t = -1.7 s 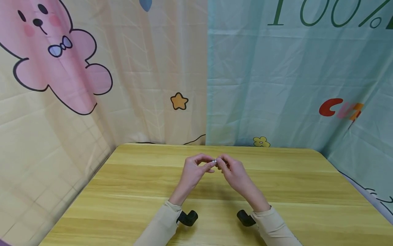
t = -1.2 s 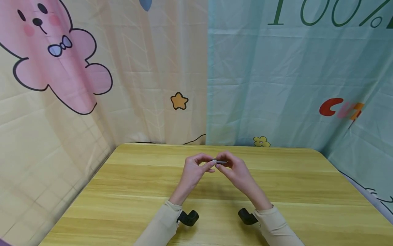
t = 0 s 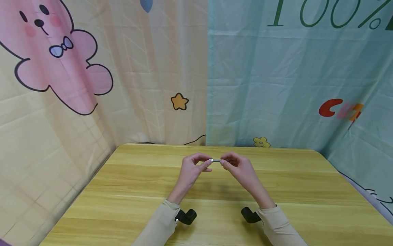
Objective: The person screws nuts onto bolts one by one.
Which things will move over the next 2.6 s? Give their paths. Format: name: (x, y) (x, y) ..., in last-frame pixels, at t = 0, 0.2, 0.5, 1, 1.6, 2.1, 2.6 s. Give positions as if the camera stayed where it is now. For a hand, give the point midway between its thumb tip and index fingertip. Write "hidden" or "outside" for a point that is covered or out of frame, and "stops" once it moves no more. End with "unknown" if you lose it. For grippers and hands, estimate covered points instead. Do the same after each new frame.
silver metal bolt: (216, 161) (216, 161) (214, 160) (211, 160) (209, 159) stops
silver hex nut: (212, 161) (212, 161) (211, 160) (207, 160) (205, 159) stops
left hand: (212, 161) (211, 161) (210, 160) (207, 160) (204, 161) stops
right hand: (219, 161) (220, 162) (218, 162) (214, 161) (212, 162) stops

